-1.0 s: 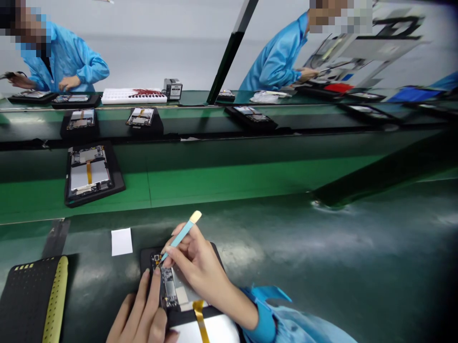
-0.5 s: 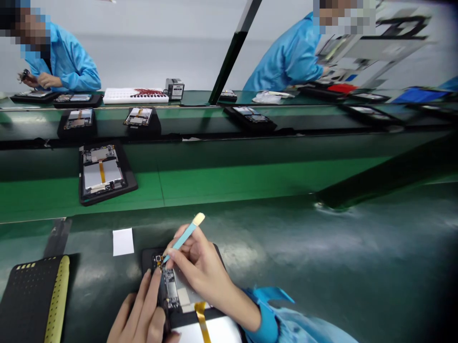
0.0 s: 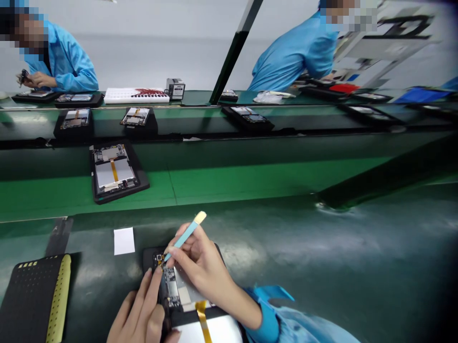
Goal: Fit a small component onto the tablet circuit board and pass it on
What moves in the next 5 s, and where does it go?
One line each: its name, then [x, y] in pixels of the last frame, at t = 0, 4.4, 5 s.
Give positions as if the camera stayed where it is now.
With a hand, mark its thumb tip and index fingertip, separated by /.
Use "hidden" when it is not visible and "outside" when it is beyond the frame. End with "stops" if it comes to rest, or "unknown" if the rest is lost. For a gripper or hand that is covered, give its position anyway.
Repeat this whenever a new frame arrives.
blue tweezers with yellow end: [185, 235] hidden [204, 317]
small white square sheet: [124, 241] [116, 261] [141, 321]

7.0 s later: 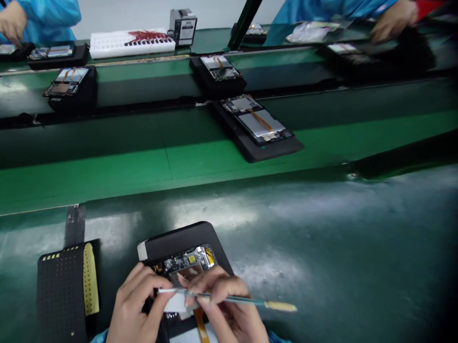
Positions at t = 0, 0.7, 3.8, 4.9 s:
blue tweezers with yellow end: [236, 300] [215, 264] [221, 266] [231, 289]
small white square sheet: [174, 300] [171, 300] [112, 245] [112, 245]
left hand: [167, 283]/[168, 297] [162, 294]/[169, 294] [45, 292]/[5, 277] [148, 272]/[150, 275]
right hand: [211, 295]/[210, 305] [194, 261]/[192, 263] [202, 265]/[202, 263] [222, 259]/[202, 272]

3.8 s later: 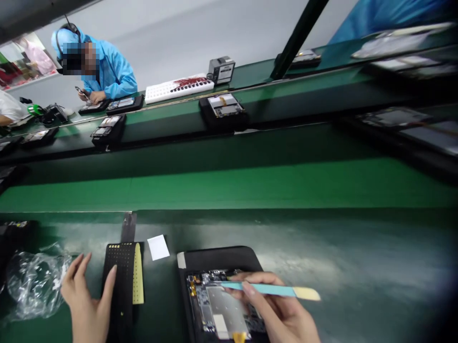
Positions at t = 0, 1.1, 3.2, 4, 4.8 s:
blue tweezers with yellow end: [266, 290] [278, 317] hidden [214, 281] [211, 272]
left hand: [113, 268]/[93, 249] [189, 280]/[190, 284] [58, 281]/[55, 282] [184, 283]/[188, 268] [188, 281]/[191, 270]
right hand: [245, 282]/[244, 284] [267, 284]/[245, 293] unknown

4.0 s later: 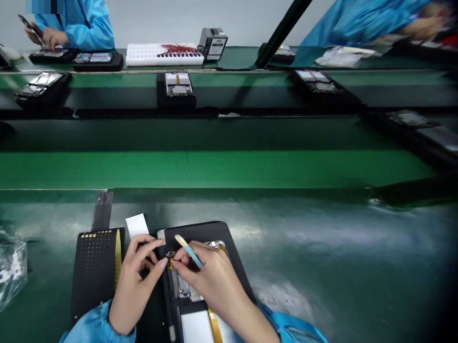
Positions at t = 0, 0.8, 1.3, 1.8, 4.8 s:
blue tweezers with yellow end: [190, 252] [188, 245] [189, 237] [185, 238] [272, 298]
right hand: [181, 260]/[174, 264] [180, 260]/[174, 263] [180, 259]/[178, 255] [181, 261]/[180, 257] [214, 279]/[221, 298]

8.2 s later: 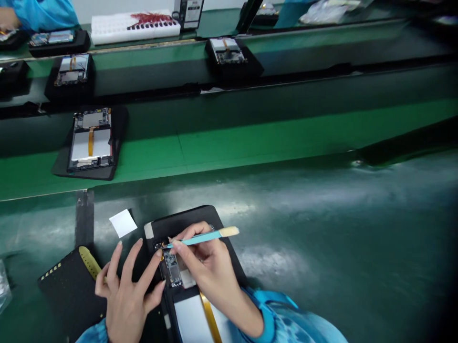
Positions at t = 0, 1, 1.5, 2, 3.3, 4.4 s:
blue tweezers with yellow end: [203, 238] [230, 249] [243, 254] [233, 170] [159, 238] [160, 230]
open tablet on black tray: [199, 284] [227, 229] [240, 204] [249, 113] [349, 107] [349, 107]
open tablet on black tray: [92, 141] [92, 141] [92, 141] [136, 137] [189, 272] [189, 272]

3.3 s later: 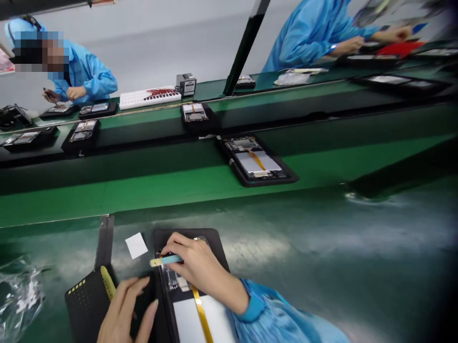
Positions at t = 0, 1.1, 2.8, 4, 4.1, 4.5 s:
blue tweezers with yellow end: [169, 260] [170, 253] [169, 244] [174, 246] stops
right hand: [166, 262]/[161, 255] [166, 252]/[161, 254] [166, 257]/[166, 255] [168, 259]/[166, 256] stops

